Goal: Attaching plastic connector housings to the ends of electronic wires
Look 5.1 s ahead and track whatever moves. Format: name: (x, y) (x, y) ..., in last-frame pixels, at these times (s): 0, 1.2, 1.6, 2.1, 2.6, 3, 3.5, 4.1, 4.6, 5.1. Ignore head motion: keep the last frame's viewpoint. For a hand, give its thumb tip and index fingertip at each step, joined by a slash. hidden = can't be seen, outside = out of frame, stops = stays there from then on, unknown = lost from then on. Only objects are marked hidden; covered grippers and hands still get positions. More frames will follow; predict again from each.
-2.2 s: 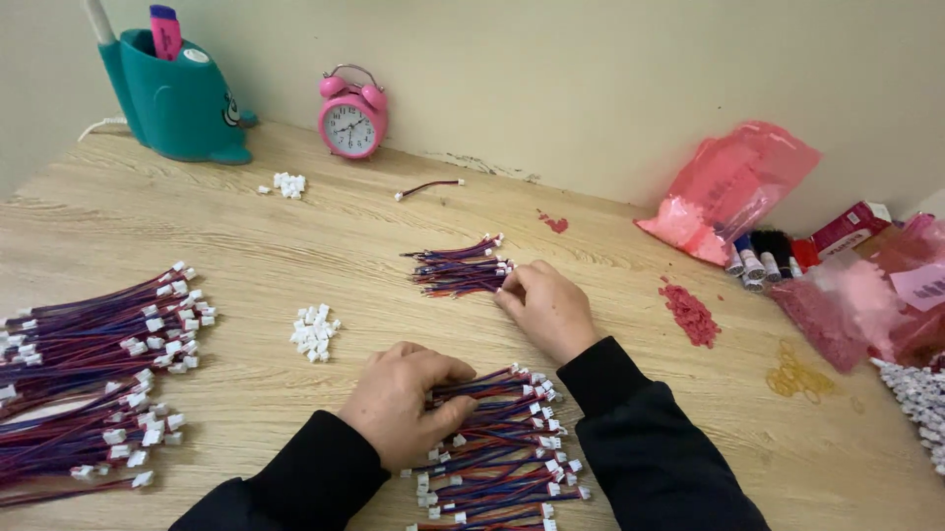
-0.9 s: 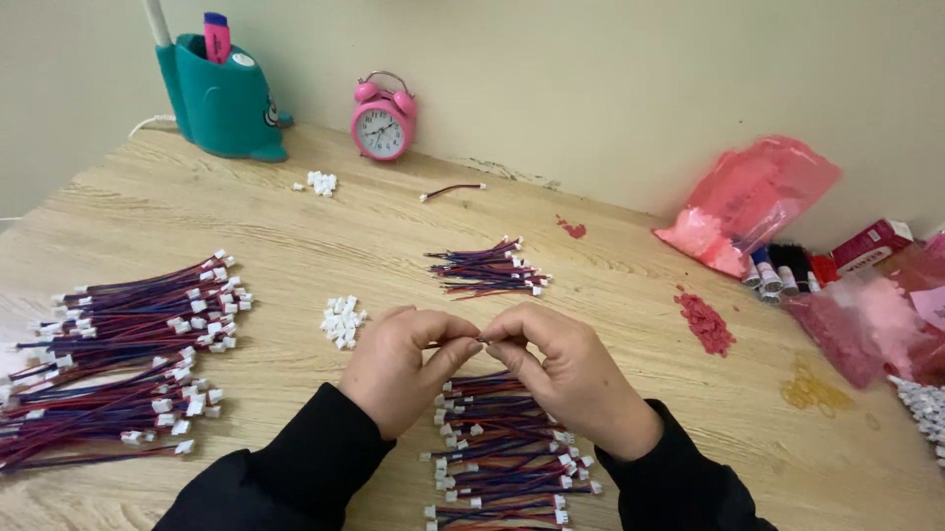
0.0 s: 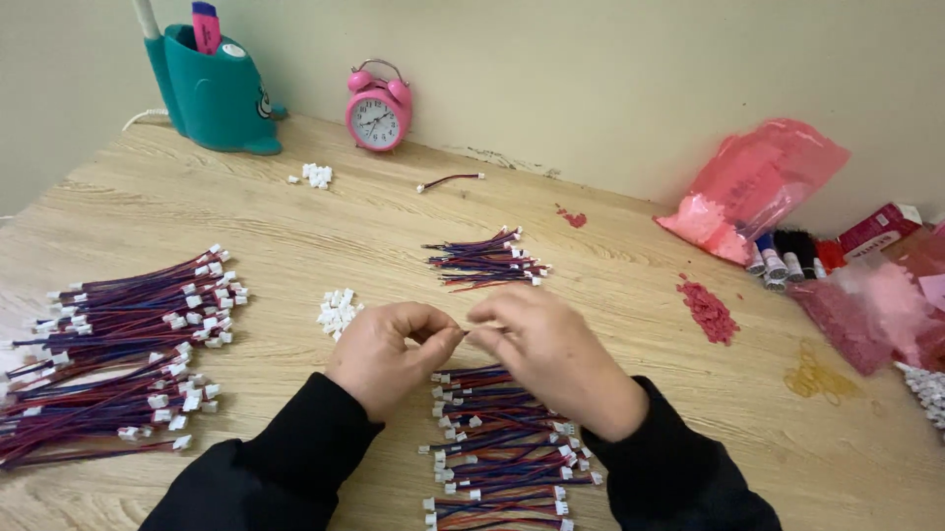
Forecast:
red and blue wire lead: (465, 332) (467, 315) (477, 317) (474, 319) (466, 326) (467, 328) (469, 328) stops
white plastic connector housing: hidden hidden hidden hidden (444, 309) (447, 317) (450, 321) (455, 321) stops
left hand: (454, 336)/(457, 332) (455, 313)/(456, 312) (426, 294)/(427, 286) (363, 309)/(360, 304) (442, 303)/(448, 299) (438, 309)/(451, 308) (441, 311)/(456, 313) (450, 314)/(455, 313) (450, 315)/(455, 313) (454, 323)/(457, 321)
right hand: (474, 327)/(465, 321) (480, 316)/(467, 303) (484, 316)/(481, 325) (484, 318)/(479, 322) (474, 326)/(472, 333) (474, 323)/(477, 336) (476, 324)/(479, 333) (480, 327)/(487, 338) (482, 327)/(483, 336) (477, 327)/(480, 333)

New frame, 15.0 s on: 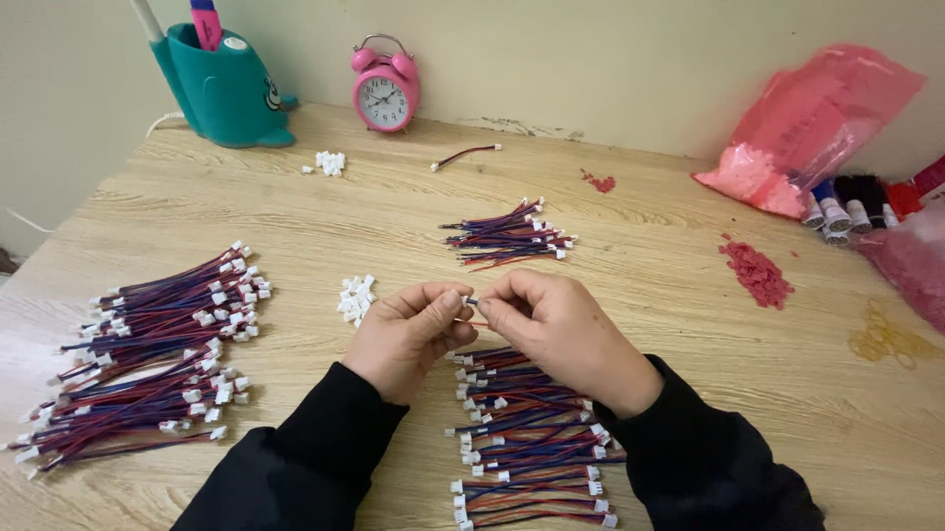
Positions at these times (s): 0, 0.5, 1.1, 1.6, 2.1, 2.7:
left hand: (455, 294)/(467, 291) (470, 300)/(478, 297) (446, 286)/(454, 282) (447, 289)/(451, 271) stops

